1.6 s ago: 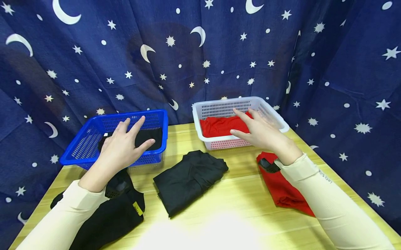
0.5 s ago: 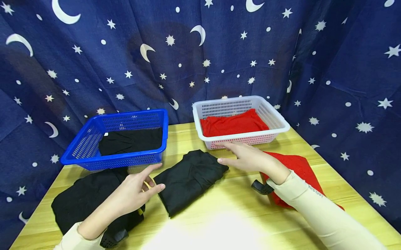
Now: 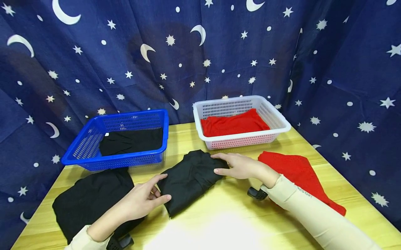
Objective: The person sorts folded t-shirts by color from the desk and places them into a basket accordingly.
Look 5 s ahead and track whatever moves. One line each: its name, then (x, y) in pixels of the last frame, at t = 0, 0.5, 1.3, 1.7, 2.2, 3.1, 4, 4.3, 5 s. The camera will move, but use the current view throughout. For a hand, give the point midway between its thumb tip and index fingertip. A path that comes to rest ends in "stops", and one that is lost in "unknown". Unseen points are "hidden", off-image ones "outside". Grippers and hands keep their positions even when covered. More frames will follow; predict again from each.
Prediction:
folded black t-shirt: (189, 179) (189, 180) (193, 182) (193, 181) (193, 181) (192, 184) (191, 180) (189, 178) (181, 169)
left hand: (176, 187) (177, 187) (179, 181) (179, 178) (178, 179) (184, 184) (180, 179) (178, 177) (170, 168)
right hand: (220, 165) (220, 167) (220, 171) (219, 175) (220, 173) (213, 177) (212, 175) (210, 172) (206, 164)

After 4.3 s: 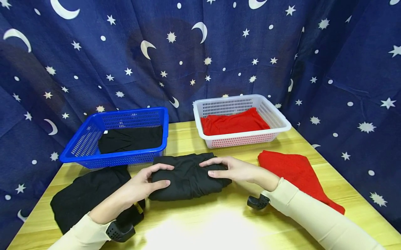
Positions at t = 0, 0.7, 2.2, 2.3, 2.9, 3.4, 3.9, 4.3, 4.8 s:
folded black t-shirt: (189, 177) (182, 168) (130, 131) (129, 130) (121, 133) (123, 137) (124, 139) stops
left hand: (178, 175) (171, 167) (122, 123) (119, 122) (110, 125) (116, 130) (118, 135) (117, 139) (116, 139)
right hand: (211, 171) (207, 163) (153, 123) (150, 121) (137, 126) (139, 130) (141, 134) (143, 138) (146, 137)

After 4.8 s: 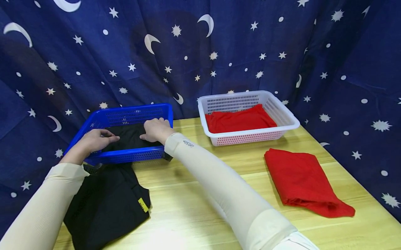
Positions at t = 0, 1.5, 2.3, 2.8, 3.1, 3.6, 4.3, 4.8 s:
left hand: (120, 137) (123, 135) (117, 151) (111, 160) (108, 165) (105, 170) (107, 177) (109, 179)
right hand: (150, 135) (152, 137) (148, 146) (146, 171) (146, 187) (146, 199) (145, 211) (146, 214)

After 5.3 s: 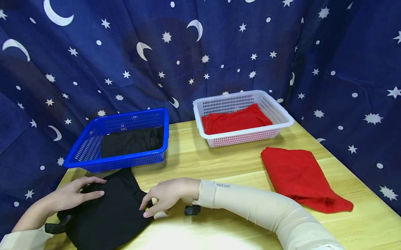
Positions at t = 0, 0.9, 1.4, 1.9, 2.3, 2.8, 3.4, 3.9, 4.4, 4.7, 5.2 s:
black t-shirt with yellow tag: (107, 210) (124, 208) (148, 202) (149, 203) (150, 205) (152, 205) (153, 201) (145, 190) (133, 167) (128, 153) (123, 137)
left hand: (110, 188) (119, 190) (128, 194) (125, 193) (136, 194) (139, 197) (137, 198) (128, 182) (115, 160) (109, 145) (109, 125)
right hand: (148, 215) (162, 206) (181, 184) (183, 186) (174, 192) (175, 193) (177, 189) (173, 176) (163, 156) (156, 142) (147, 128)

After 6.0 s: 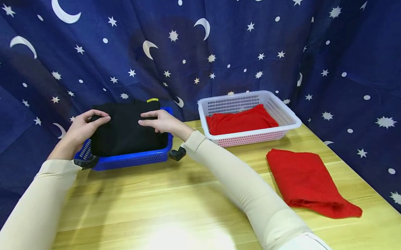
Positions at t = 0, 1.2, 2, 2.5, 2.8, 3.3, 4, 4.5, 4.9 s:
black t-shirt with yellow tag: (126, 129) (131, 136) (133, 137) stops
left hand: (116, 117) (117, 131) (123, 141) (123, 141) (130, 140) (145, 141) (190, 158) (231, 179) (253, 193)
right hand: (145, 120) (154, 133) (158, 142) (156, 141) (159, 143) (170, 146) (214, 147) (245, 148) (273, 149)

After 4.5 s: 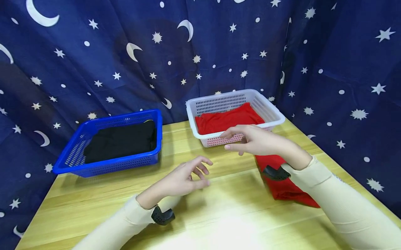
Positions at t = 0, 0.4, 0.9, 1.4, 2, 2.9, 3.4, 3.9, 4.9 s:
folded red t-shirt: (287, 182) (287, 182) (287, 182) (287, 182) (289, 175) (285, 177) (263, 179) (239, 185) (231, 186)
left hand: (219, 176) (241, 189) (260, 195) (268, 200) (278, 199) (278, 205) (245, 193) (218, 183) (214, 180)
right hand: (231, 145) (258, 145) (280, 149) (289, 155) (287, 157) (282, 157) (277, 165) (262, 180) (254, 173)

